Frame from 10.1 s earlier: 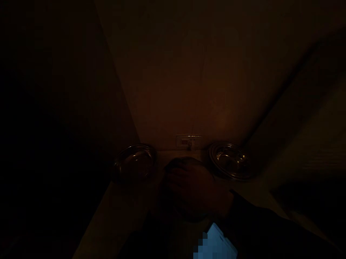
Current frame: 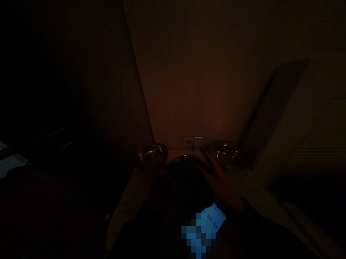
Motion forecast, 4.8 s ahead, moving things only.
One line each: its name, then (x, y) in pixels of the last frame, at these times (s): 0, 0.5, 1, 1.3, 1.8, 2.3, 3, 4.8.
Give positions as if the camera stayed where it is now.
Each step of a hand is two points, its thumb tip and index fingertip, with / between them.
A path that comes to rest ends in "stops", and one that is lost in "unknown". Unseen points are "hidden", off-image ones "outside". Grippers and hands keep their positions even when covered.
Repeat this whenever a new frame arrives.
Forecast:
dark green cleaning cloth: (188, 180) (188, 183) (190, 169) (202, 158) (192, 174) (182, 177) (188, 171) (189, 181)
right hand: (196, 166)/(197, 150) (196, 180)/(191, 170) (198, 165)/(194, 161) (210, 161)/(204, 151) (192, 177)/(186, 169) (179, 183)/(173, 178) (184, 173)/(183, 169) (188, 188)/(185, 187)

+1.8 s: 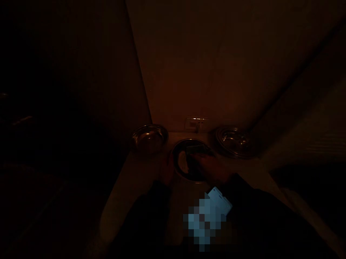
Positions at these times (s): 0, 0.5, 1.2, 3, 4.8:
dark green cleaning cloth: (196, 160) (185, 164) (191, 158) (193, 169) (185, 162)
left hand: (171, 153)/(175, 149) (170, 153)/(173, 150) (169, 155)/(174, 153) (169, 155)/(175, 154) (164, 157)/(170, 159)
right hand: (197, 164)/(189, 155) (182, 171)/(174, 165) (187, 160)/(185, 155) (192, 177)/(188, 174) (184, 153)/(180, 156)

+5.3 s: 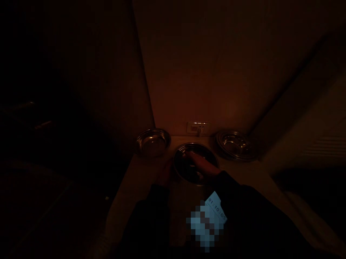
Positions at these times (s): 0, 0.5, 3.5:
dark green cleaning cloth: (188, 165) (177, 167) hidden
right hand: (186, 152)/(179, 157) (176, 170)/(176, 165) unknown

